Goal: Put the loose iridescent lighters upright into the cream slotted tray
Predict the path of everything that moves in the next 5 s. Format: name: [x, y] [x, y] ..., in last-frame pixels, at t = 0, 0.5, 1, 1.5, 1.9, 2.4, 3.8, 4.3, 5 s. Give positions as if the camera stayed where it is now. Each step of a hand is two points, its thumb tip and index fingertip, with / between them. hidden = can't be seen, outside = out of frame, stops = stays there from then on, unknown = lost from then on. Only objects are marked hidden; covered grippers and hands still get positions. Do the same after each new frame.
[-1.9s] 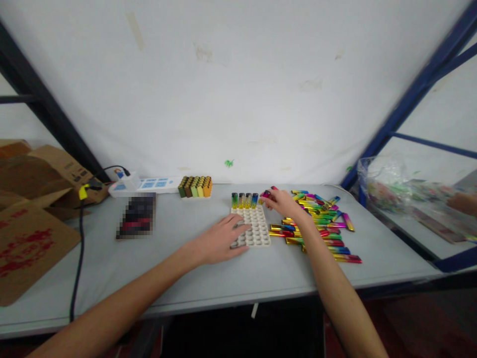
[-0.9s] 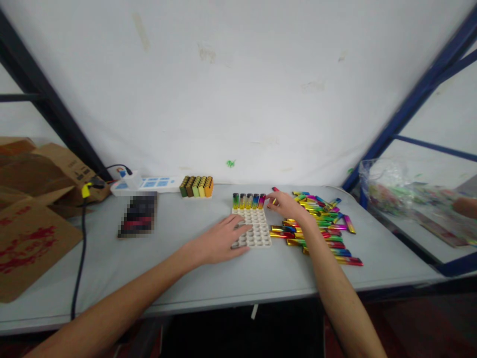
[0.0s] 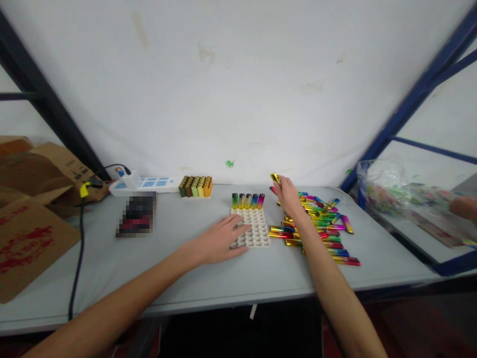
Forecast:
gold iridescent lighter: [277, 180] [258, 187] [244, 196] [238, 205] stops
red iridescent lighter: [274, 190] [274, 190] [274, 190] [274, 190] [274, 190] [274, 190] [270, 194] [258, 191] [244, 201]
right hand: [274, 185]/[273, 179] [259, 190]/[258, 184] [242, 203]/[241, 200] [241, 206]/[239, 199] [241, 206]/[233, 199] [239, 206]/[231, 192] [269, 196]/[267, 195] [256, 194]/[257, 184] [243, 204]/[241, 200]

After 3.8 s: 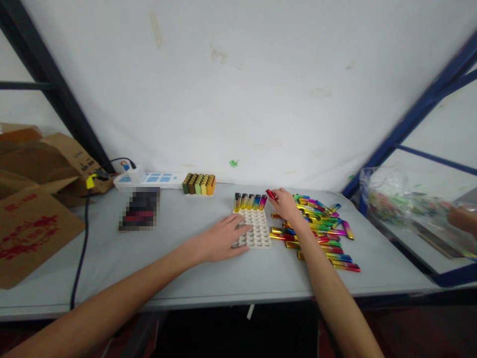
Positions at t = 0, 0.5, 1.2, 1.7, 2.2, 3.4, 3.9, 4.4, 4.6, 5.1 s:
red iridescent lighter: [272, 196] [262, 192] [247, 201] stops
gold iridescent lighter: [284, 203] [284, 203] [284, 203] [284, 203] hidden [275, 187] [252, 200] stops
right hand: [270, 198]/[269, 196] [259, 195]/[260, 185] [246, 204]/[244, 200] [246, 203]/[243, 200] [272, 190]/[269, 188] [274, 185]/[277, 176] [251, 201]/[249, 193] [251, 203]/[248, 199] [252, 204]/[249, 200] [268, 194]/[265, 191]

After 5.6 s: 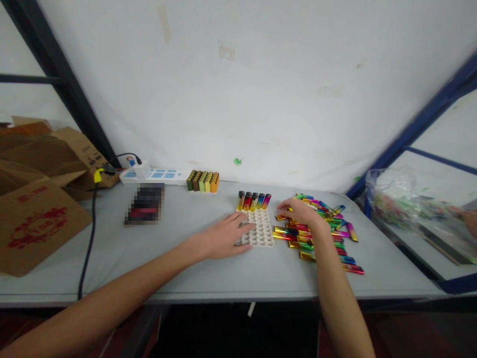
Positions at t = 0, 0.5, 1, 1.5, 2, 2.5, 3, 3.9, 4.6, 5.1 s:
magenta iridescent lighter: [283, 217] [282, 214] [279, 192] [273, 195] [264, 200] [262, 203] stops
green iridescent lighter: hidden hidden hidden hidden hidden hidden hidden [285, 203] [281, 199] [279, 193]
right hand: [280, 212]/[277, 211] [281, 217]/[280, 215] [274, 190]/[270, 187] [265, 198]/[267, 195] [261, 200]/[262, 200] [260, 207]/[261, 204] [270, 194]/[272, 196] [282, 206]/[283, 203] [277, 202]/[276, 200] [278, 193]/[278, 192]

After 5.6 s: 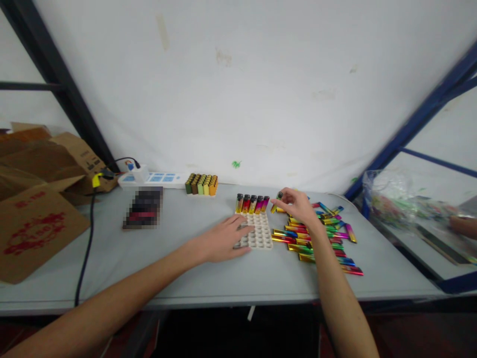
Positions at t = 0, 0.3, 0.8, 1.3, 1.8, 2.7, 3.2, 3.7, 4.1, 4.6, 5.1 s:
green iridescent lighter: [277, 200] [270, 204] [267, 206] stops
magenta iridescent lighter: [283, 211] [283, 211] [283, 211] [283, 211] [280, 207] [284, 190] [266, 195] [254, 201] [251, 201] [244, 203] [242, 205]
right hand: [271, 201]/[280, 202] [264, 205]/[277, 206] [257, 207]/[272, 210] [279, 206]/[282, 203] [279, 205]/[279, 205] [277, 190]/[277, 185] [262, 198]/[263, 194] [251, 206]/[252, 197] [251, 202]/[251, 196] [244, 200]/[250, 202] [238, 202]/[247, 201]

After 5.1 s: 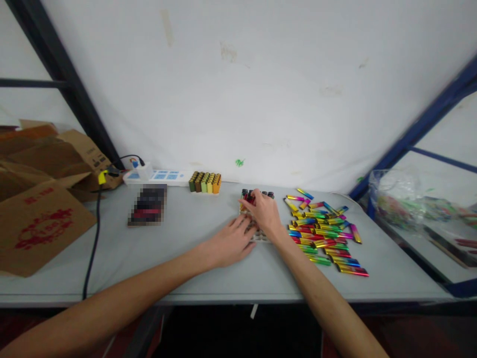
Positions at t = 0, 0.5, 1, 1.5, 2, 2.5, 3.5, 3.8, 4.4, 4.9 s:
gold iridescent lighter: [292, 206] [290, 201] [288, 198] [282, 188] [259, 199] [251, 205] stops
blue iridescent lighter: [305, 194] [305, 194] [305, 194] [305, 194] [305, 194] [305, 194] [305, 194] [305, 194] [304, 192] [294, 196]
right hand: [241, 200]/[250, 199] [273, 187]/[274, 189] [283, 200]/[281, 195] [278, 190]/[279, 181] [258, 198]/[261, 191] [250, 199]/[255, 199] [247, 204]/[249, 198] [279, 188]/[277, 185] [294, 194]/[300, 190] [291, 202]/[293, 200]

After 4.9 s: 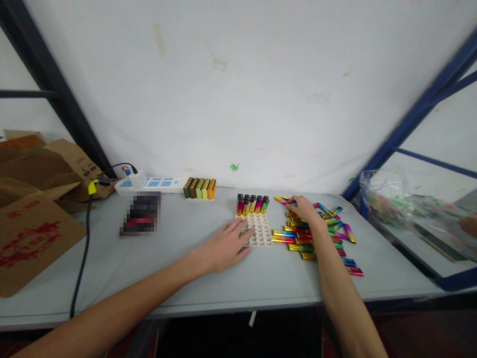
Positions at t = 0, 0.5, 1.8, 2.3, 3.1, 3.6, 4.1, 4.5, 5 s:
magenta iridescent lighter: [284, 202] [278, 207] [255, 206] stops
blue iridescent lighter: [289, 199] hidden hidden hidden [279, 197] [272, 194] [265, 203] [260, 206] [259, 208]
right hand: [287, 205]/[288, 203] [284, 211]/[285, 209] [257, 205]/[254, 202] [259, 203]/[257, 198] [276, 198]/[275, 193] [272, 196]/[277, 190] [263, 205]/[265, 198] [260, 209]/[258, 203] [264, 203]/[271, 203]

